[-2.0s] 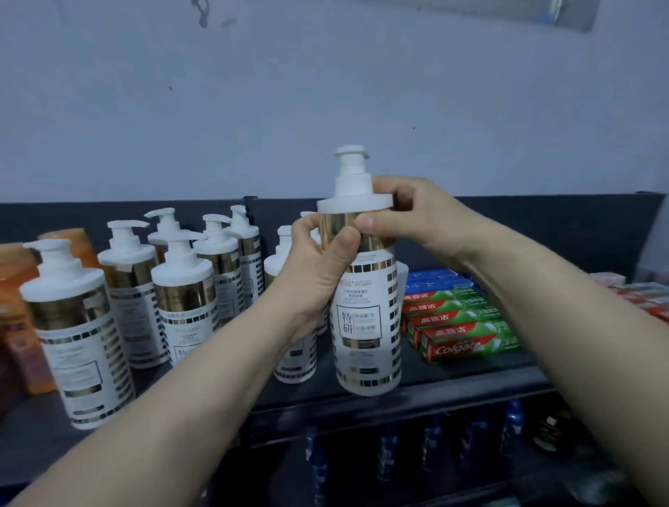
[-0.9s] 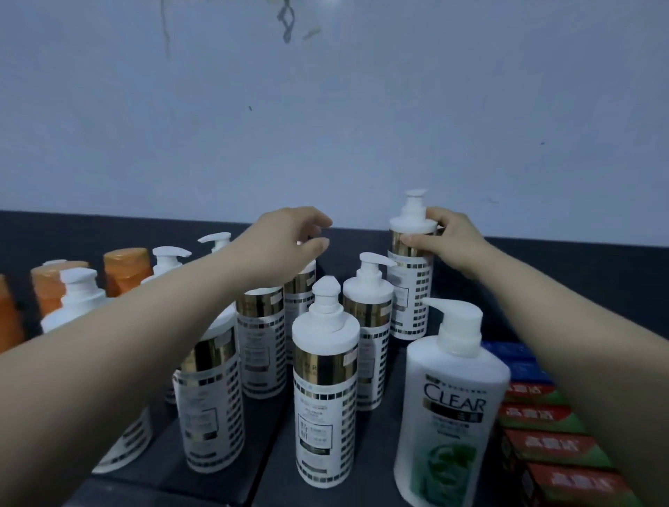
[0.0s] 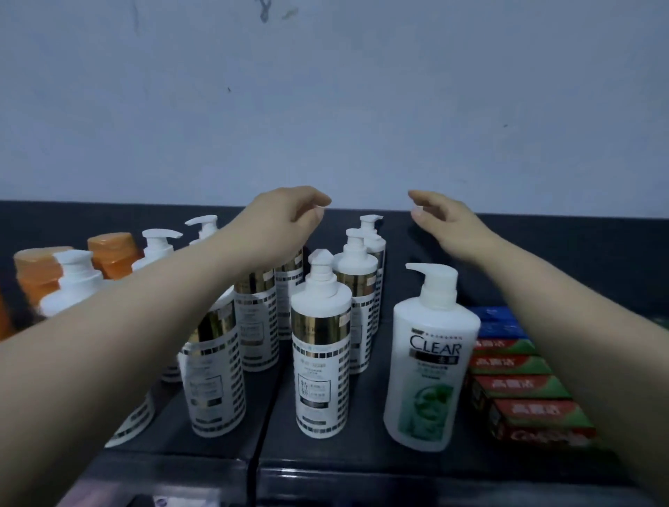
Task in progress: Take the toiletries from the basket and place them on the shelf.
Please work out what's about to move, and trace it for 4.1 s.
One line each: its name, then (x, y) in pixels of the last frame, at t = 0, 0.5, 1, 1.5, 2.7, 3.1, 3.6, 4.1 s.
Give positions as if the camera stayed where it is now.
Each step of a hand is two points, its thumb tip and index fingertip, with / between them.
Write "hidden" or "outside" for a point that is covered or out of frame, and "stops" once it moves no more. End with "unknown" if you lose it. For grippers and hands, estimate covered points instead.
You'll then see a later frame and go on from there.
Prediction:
left hand: (320, 204)/(331, 197) (385, 314)/(396, 262) outside outside outside outside outside outside
right hand: (412, 210)/(408, 192) (486, 300)/(485, 235) outside unknown

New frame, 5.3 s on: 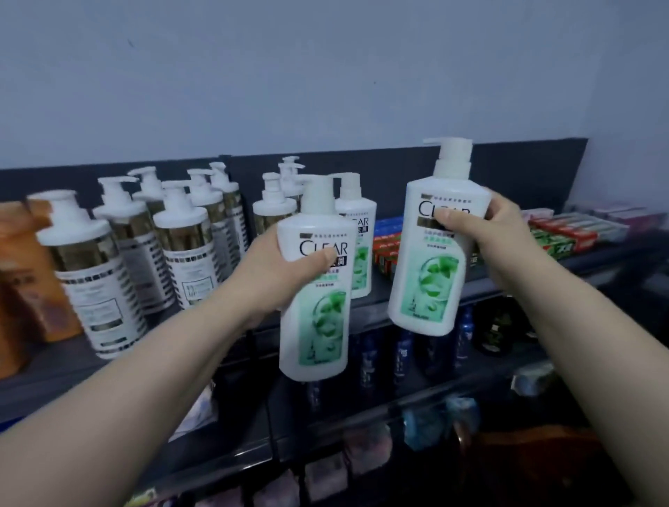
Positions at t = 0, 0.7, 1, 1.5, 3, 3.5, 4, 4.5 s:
white and green Clear shampoo bottle: (437, 253) (383, 184) (357, 188) (343, 189) stops
white and green Clear shampoo bottle: (315, 296) (330, 259) (329, 257) (344, 256) (365, 163) (326, 181) stops
left hand: (331, 256)/(328, 239) (338, 241)/(322, 221) (337, 243)/(318, 220) (357, 243)/(347, 219) (302, 137)/(305, 124) (292, 145)/(294, 136) (298, 148)/(299, 140) (294, 154)/(294, 143)
right hand: (434, 214)/(443, 195) (377, 168)/(382, 150) (346, 203)/(346, 184) (374, 173)/(373, 153) (356, 141)/(356, 127) (328, 181)/(320, 169) (346, 160)/(340, 145) (342, 158)/(334, 145)

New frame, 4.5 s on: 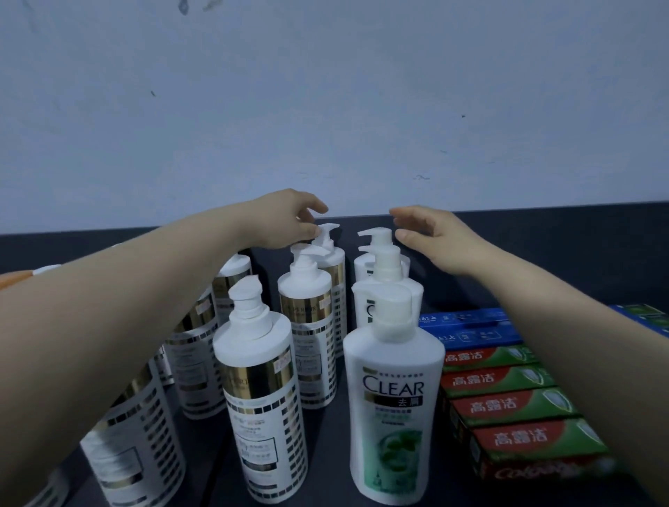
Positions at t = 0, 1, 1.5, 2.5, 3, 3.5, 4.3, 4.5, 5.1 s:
white and gold pump bottle: (333, 287) (333, 287) (333, 287) (333, 287) (326, 295) (309, 280) (312, 294) stops
white and gold pump bottle: (309, 335) (309, 335) (309, 335) (299, 336) (288, 316) (293, 328) stops
white and green Clear shampoo bottle: (392, 410) (394, 409) (416, 406) stops
white and green Clear shampoo bottle: (385, 298) (374, 313) (367, 331) stops
white and green Clear shampoo bottle: (371, 267) (371, 267) (371, 267) (371, 267) (371, 267) (371, 267) (375, 268) (360, 269) (349, 288)
left hand: (319, 230)/(325, 211) (387, 258)/(401, 246) (368, 253)/(380, 235) (304, 271)/(293, 258) (286, 270)/(287, 246) (252, 254)/(261, 238) (342, 239)/(349, 224) (331, 244)/(337, 229) (321, 242)/(327, 227)
right hand: (396, 235)/(387, 213) (405, 396)/(396, 322) (446, 292)/(438, 261) (384, 225)/(377, 204) (323, 236)/(311, 224) (301, 238)/(294, 234) (387, 278)/(377, 252) (370, 275)/(361, 251) (366, 277)/(352, 255)

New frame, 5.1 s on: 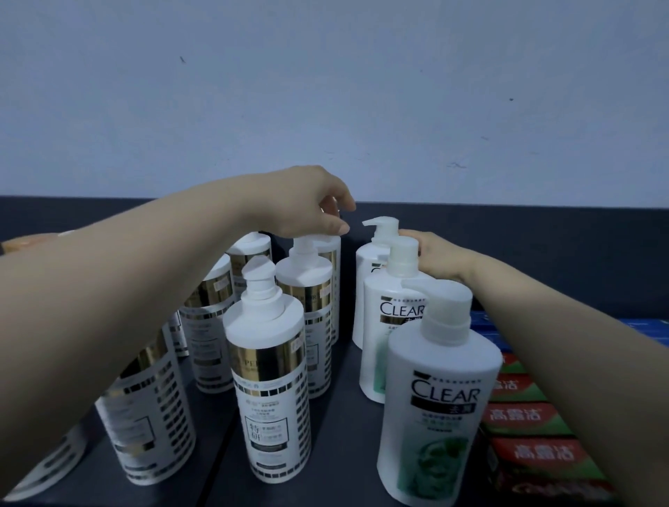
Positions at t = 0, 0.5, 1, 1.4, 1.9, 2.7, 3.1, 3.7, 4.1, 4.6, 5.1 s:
white and gold pump bottle: (310, 319) (310, 319) (310, 319) (310, 319) (310, 319) (291, 308) (284, 304) (262, 339) stops
white and gold pump bottle: (269, 385) (269, 385) (269, 385) (269, 385) (266, 395) (299, 381) (292, 384) (293, 394) stops
white and gold pump bottle: (146, 408) (146, 408) (146, 408) (146, 408) (146, 408) (146, 408) (146, 408) (125, 389) (157, 389) (171, 387) (171, 387)
white and gold pump bottle: (209, 329) (209, 329) (209, 329) (209, 329) (209, 329) (209, 329) (209, 329) (209, 329) (209, 329) (190, 300) (191, 305)
white and green Clear shampoo bottle: (436, 413) (436, 413) (425, 408) (419, 429) stops
white and green Clear shampoo bottle: (370, 277) (375, 294) (375, 294) (375, 294) (375, 294) (375, 294) (375, 294) hidden hidden hidden hidden
left hand: (346, 226)/(353, 211) (394, 244)/(397, 190) (439, 452)/(401, 367) (350, 421)/(325, 367) (303, 438)/(271, 372) (301, 467)/(287, 386) (291, 473)/(270, 378) (153, 444)/(139, 369) (171, 453)/(173, 373) (95, 383)/(151, 350) (126, 329)/(199, 323)
right hand: (388, 267)/(375, 242) (482, 285)/(464, 256) (464, 404)/(453, 357) (499, 325)/(504, 258) (236, 305)/(224, 238) (292, 242)/(296, 227) (287, 236)/(289, 215) (100, 281)/(112, 262) (122, 287)/(132, 277) (172, 244)/(193, 226) (205, 239)/(206, 228)

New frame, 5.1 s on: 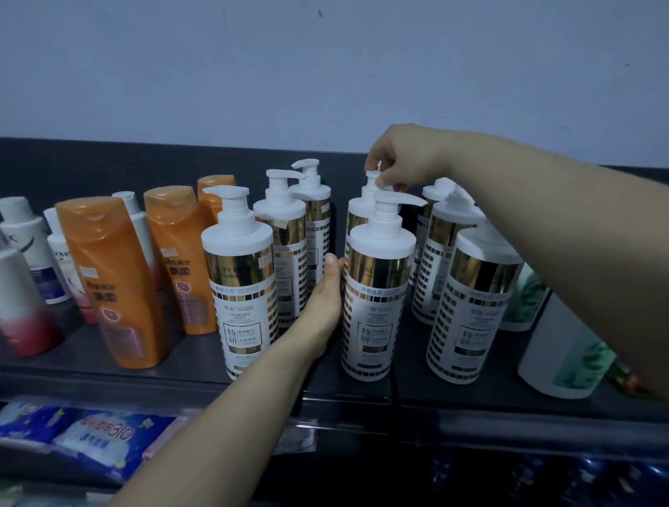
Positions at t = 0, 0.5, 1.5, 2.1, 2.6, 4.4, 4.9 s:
white and gold pump bottle: (402, 230) (402, 230) (357, 205) (347, 219) stops
white and gold pump bottle: (244, 298) (244, 298) (244, 298) (244, 298) (260, 297) (283, 303) (283, 303)
white and gold pump bottle: (313, 228) (313, 228) (313, 228) (313, 228) (313, 228) (313, 228) (289, 191)
left hand: (337, 252)/(365, 256) (335, 251)/(350, 258) (329, 256)/(350, 266) (271, 288)/(252, 239) (276, 323)/(264, 276) (236, 235)/(258, 231) unknown
right hand: (379, 182)/(372, 173) (378, 142)/(373, 132) (371, 172)/(365, 171) (254, 139)/(246, 124) (245, 198)/(249, 204) (298, 144)/(297, 137) (307, 173)/(294, 165)

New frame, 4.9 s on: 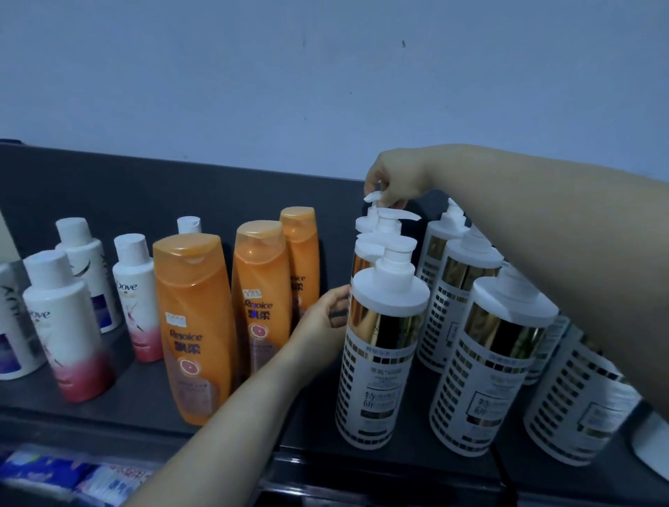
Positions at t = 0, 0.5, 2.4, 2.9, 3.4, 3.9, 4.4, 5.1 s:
white and gold pump bottle: (368, 227) (364, 231) (348, 273) (348, 273) (348, 273) (348, 273) (348, 273) hidden
orange Rejoice shampoo bottle: (197, 329) (197, 329) (197, 329) (197, 329) (197, 329) (232, 330) (232, 341) (232, 341)
orange Rejoice shampoo bottle: (262, 295) (262, 295) (262, 295) (259, 261) (255, 228) (242, 248) (227, 292) (227, 292)
orange Rejoice shampoo bottle: (302, 261) (302, 261) (270, 266) (249, 266) (230, 265) stops
white and pink Dove bottle: (66, 328) (66, 328) (66, 328) (66, 328) (66, 328) (66, 328) (66, 328) (114, 327)
white and pink Dove bottle: (139, 300) (139, 300) (139, 300) (139, 300) (139, 300) (139, 300) (139, 300) (144, 264)
right hand: (385, 207)/(369, 197) (376, 200)/(365, 180) (285, 218)/(271, 207) unknown

